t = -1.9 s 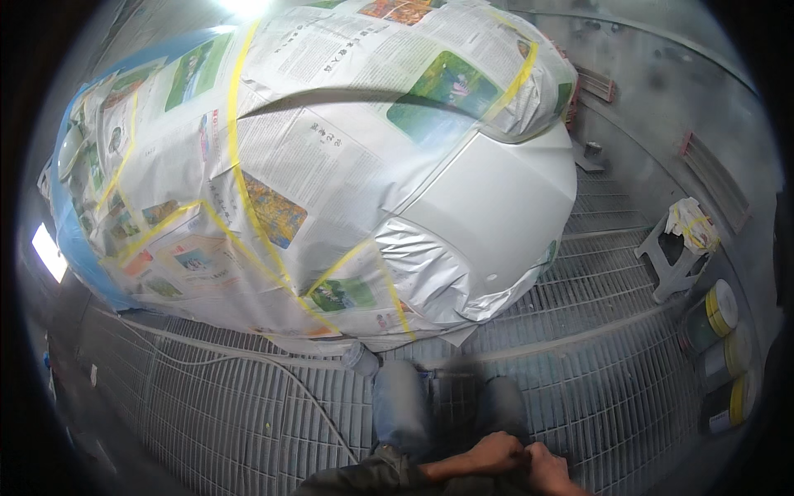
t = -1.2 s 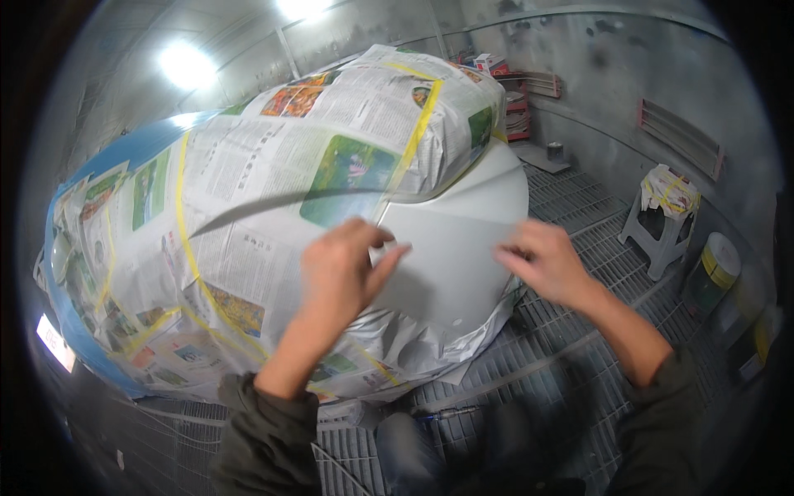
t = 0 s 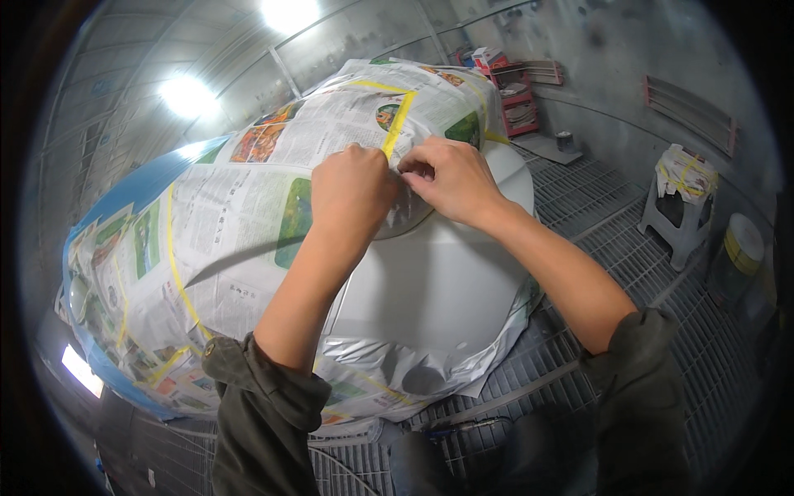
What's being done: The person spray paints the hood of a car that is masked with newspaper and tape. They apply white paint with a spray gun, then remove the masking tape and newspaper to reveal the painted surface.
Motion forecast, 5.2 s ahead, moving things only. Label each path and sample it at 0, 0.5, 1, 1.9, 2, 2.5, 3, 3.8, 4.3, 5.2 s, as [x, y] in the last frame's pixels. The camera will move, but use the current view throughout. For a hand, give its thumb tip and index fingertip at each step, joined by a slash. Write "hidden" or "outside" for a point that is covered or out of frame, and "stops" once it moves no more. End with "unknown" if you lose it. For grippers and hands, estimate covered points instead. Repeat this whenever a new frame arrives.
newspaper masking sheet with green photo: [293, 238] [293, 238] [293, 238] [293, 238] [293, 238] [293, 238] [281, 238] [312, 263] [280, 243] [278, 247]
left hand: [379, 180]/[369, 178] [384, 176]/[379, 174] [371, 178]/[355, 176] [375, 172]/[369, 166] [376, 172]/[369, 166] [376, 170]/[367, 166] [377, 171]/[360, 180] [364, 178]/[354, 184] [379, 189]/[350, 189] [347, 178]/[340, 186]
right hand: [410, 176]/[409, 172] [422, 169]/[417, 164] [435, 171]/[432, 166] [391, 171]/[391, 162] [389, 169]/[389, 160] [387, 162]/[383, 155] [414, 163]/[409, 155] [441, 215]/[435, 210] [435, 228]/[428, 223] [440, 249]/[432, 242]

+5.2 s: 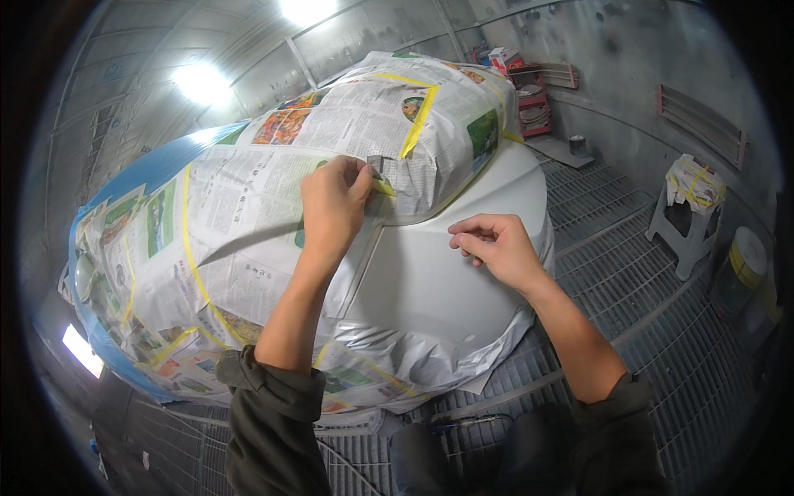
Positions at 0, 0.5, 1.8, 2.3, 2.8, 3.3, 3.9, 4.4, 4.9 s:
newspaper masking sheet with green photo: [298, 229] [303, 226] [315, 241] [287, 274] [298, 261] [301, 282] [301, 325] [280, 309] [275, 295]
left hand: [370, 165]/[362, 172] [409, 181]/[365, 188] [302, 268]/[300, 279] [258, 323]/[260, 330] [261, 307]/[266, 310] [259, 319]/[261, 321] [262, 343]/[262, 345] [252, 335]/[250, 339] [246, 335]/[247, 341]
right hand: [457, 239]/[449, 233] [453, 246]/[444, 240] [495, 298]/[488, 293] [516, 358]/[511, 354] [531, 415]/[527, 411] outside outside outside outside

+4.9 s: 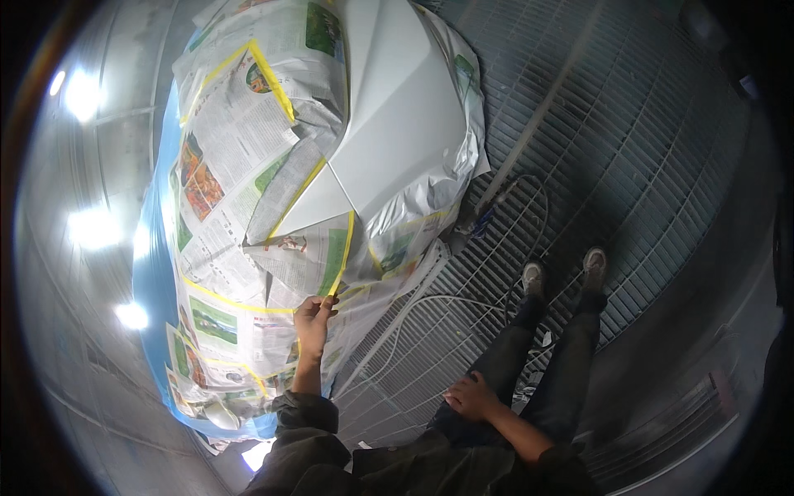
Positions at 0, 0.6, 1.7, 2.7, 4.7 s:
newspaper masking sheet with green photo: [310, 257] [314, 253] [338, 235] [335, 223] [347, 218]
left hand: [328, 299]/[331, 300] [333, 301]/[334, 301] [310, 165]/[304, 156] [308, 160]/[301, 154] [304, 187]/[324, 164]

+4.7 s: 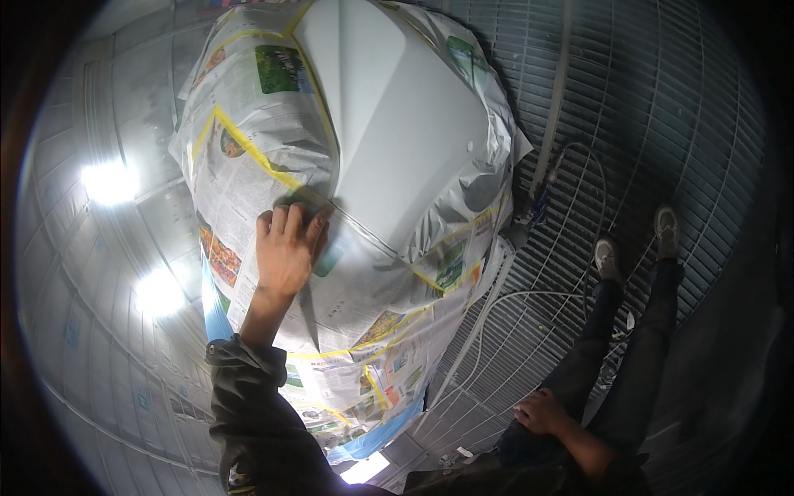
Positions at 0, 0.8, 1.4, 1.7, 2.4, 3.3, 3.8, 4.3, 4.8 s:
left hand: [319, 231]/[330, 203] [322, 235]/[328, 207] [330, 245]/[344, 217] [340, 251]/[354, 223] [351, 260]/[366, 232] [342, 275]/[352, 247] [312, 238]/[315, 202] [301, 226]/[301, 184] [312, 269]/[286, 233]
right hand: [516, 416]/[517, 409] [517, 416]/[517, 410] [516, 417]/[517, 409] [516, 417]/[517, 410] [516, 417]/[517, 410] [518, 415]/[519, 409] [523, 414]/[523, 409] [531, 409]/[532, 407] [589, 390]/[590, 382]

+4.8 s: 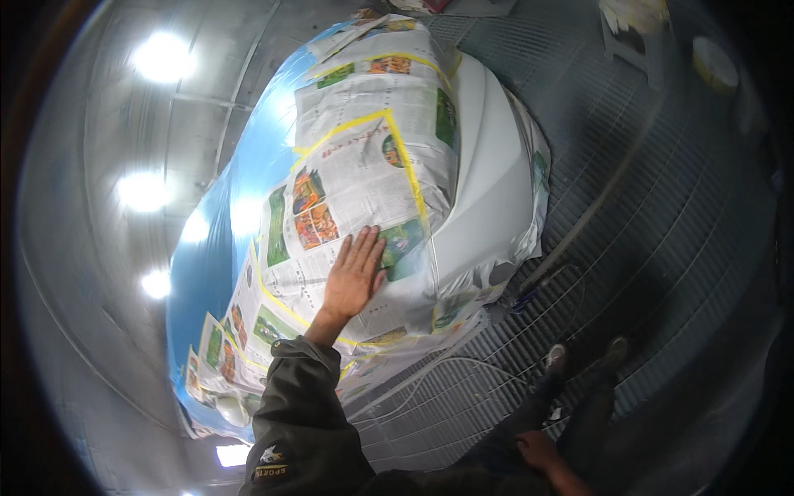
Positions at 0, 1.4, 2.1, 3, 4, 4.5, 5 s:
left hand: [384, 273]/[381, 238] [359, 313]/[360, 312] [651, 372]/[659, 385] [565, 97]/[581, 108] [444, 24]/[455, 28] outside outside
right hand: [518, 443]/[519, 439] [717, 316]/[715, 320] [641, 71]/[632, 70] outside/[616, 2] outside outside outside

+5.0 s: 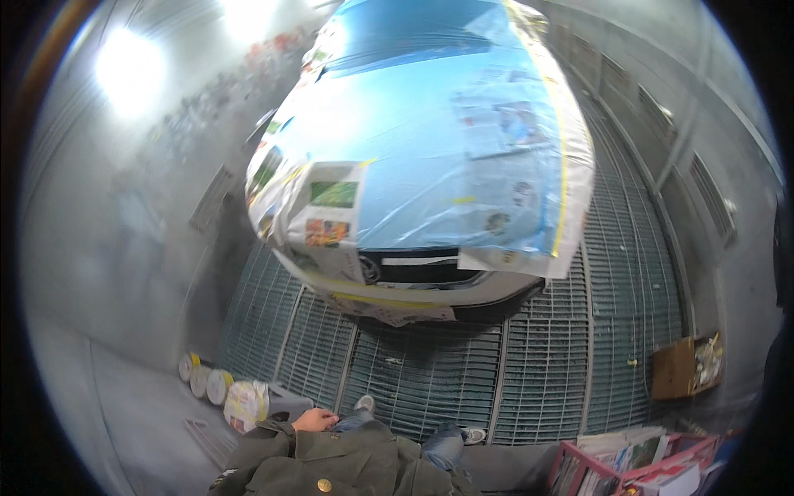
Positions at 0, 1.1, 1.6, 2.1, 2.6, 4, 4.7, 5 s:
roll of yellow masking tape: hidden [199, 284] [203, 240] [225, 214] [248, 217] [257, 215] [244, 248] [245, 247]
left hand: [337, 419]/[336, 420] [201, 293]/[204, 291] [202, 244]/[203, 245] [222, 205]/[224, 206] [261, 162]/[263, 162] [261, 182]/[261, 189] [257, 198]/[259, 201] [259, 187]/[260, 191]
right hand: [635, 486]/[637, 482] [206, 290]/[202, 281] [202, 243]/[202, 239] [219, 213]/[225, 211] [245, 201]/[247, 205] [256, 196]/[256, 201] [244, 224]/[245, 226] [244, 222]/[246, 225]

